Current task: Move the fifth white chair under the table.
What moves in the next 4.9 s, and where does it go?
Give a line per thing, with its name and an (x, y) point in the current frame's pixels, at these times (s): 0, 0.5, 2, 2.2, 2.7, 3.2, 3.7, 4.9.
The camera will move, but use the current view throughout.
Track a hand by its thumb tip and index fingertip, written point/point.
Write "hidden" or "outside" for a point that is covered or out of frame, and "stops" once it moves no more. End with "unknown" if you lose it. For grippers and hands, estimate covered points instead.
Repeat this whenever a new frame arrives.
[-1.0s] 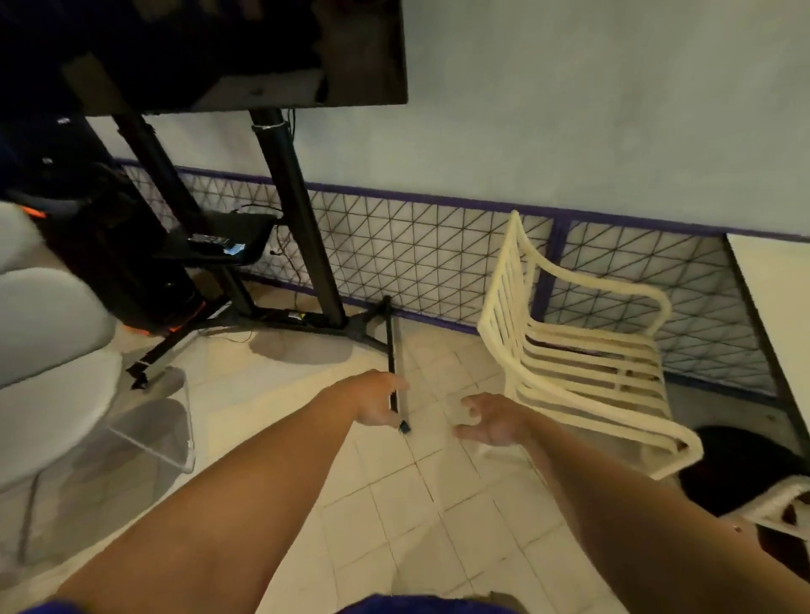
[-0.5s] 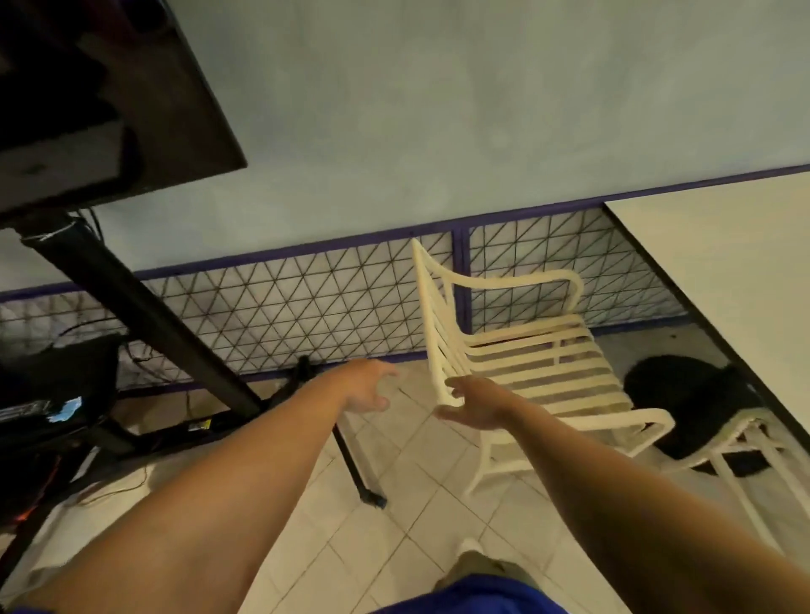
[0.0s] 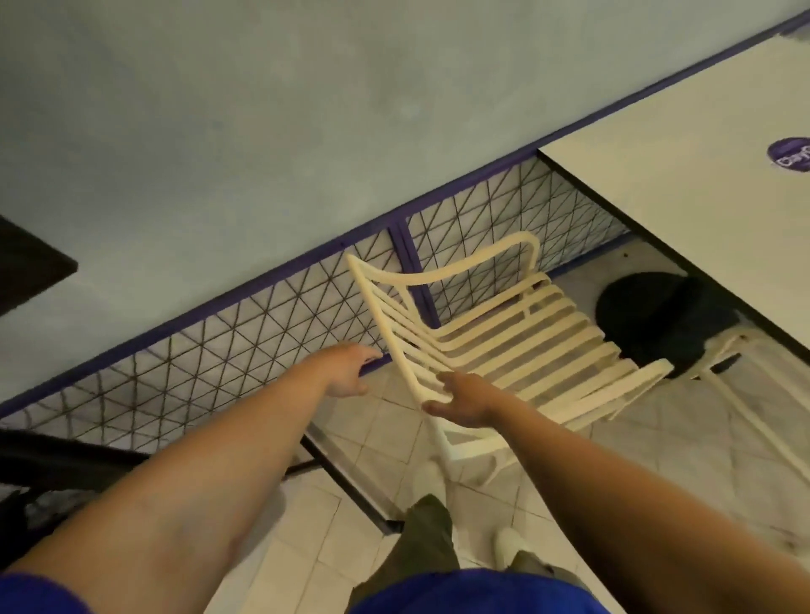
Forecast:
white slatted armchair: (496, 356) (479, 359) (501, 317) (515, 306) (523, 292) (520, 291) (518, 286) (523, 275)
left hand: (368, 388)/(381, 360) (367, 311)/(404, 305) (404, 268)/(436, 285) (417, 262)/(448, 276) (430, 254)/(461, 266) (427, 248)/(459, 267) (426, 246)/(459, 263) (437, 241)/(471, 262)
right hand: (423, 404)/(440, 372) (389, 371)/(414, 357) (447, 347)/(455, 315) (462, 337)/(466, 307) (476, 323)/(480, 298) (482, 332)/(481, 297) (479, 330)/(481, 295) (492, 323)/(492, 290)

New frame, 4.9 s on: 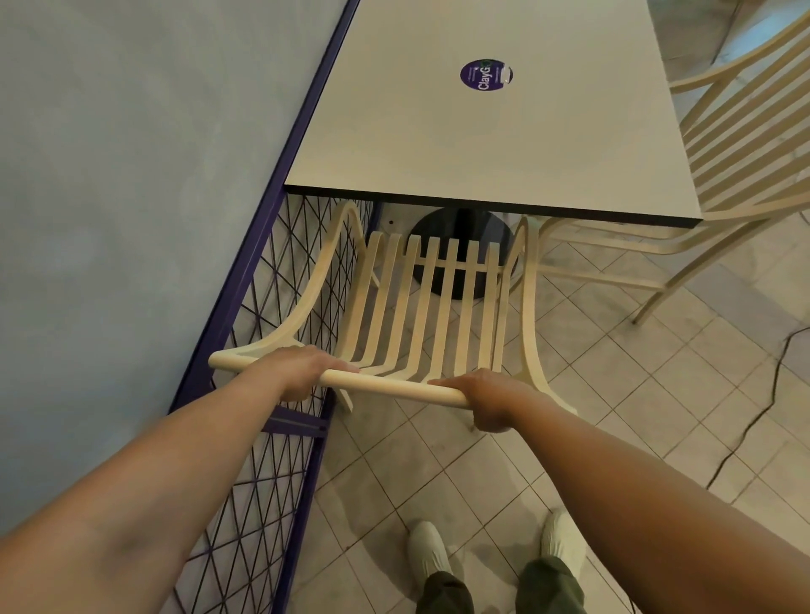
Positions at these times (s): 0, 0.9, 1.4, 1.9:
white slatted armchair: (414, 325) (415, 333) (419, 331) (451, 333)
left hand: (301, 383)/(363, 367) (299, 394)/(358, 376) (329, 407)/(357, 365) (356, 355)/(348, 316)
right hand: (476, 416)/(429, 379) (474, 426)/(427, 386) (461, 429)/(433, 382) (453, 330)/(436, 287)

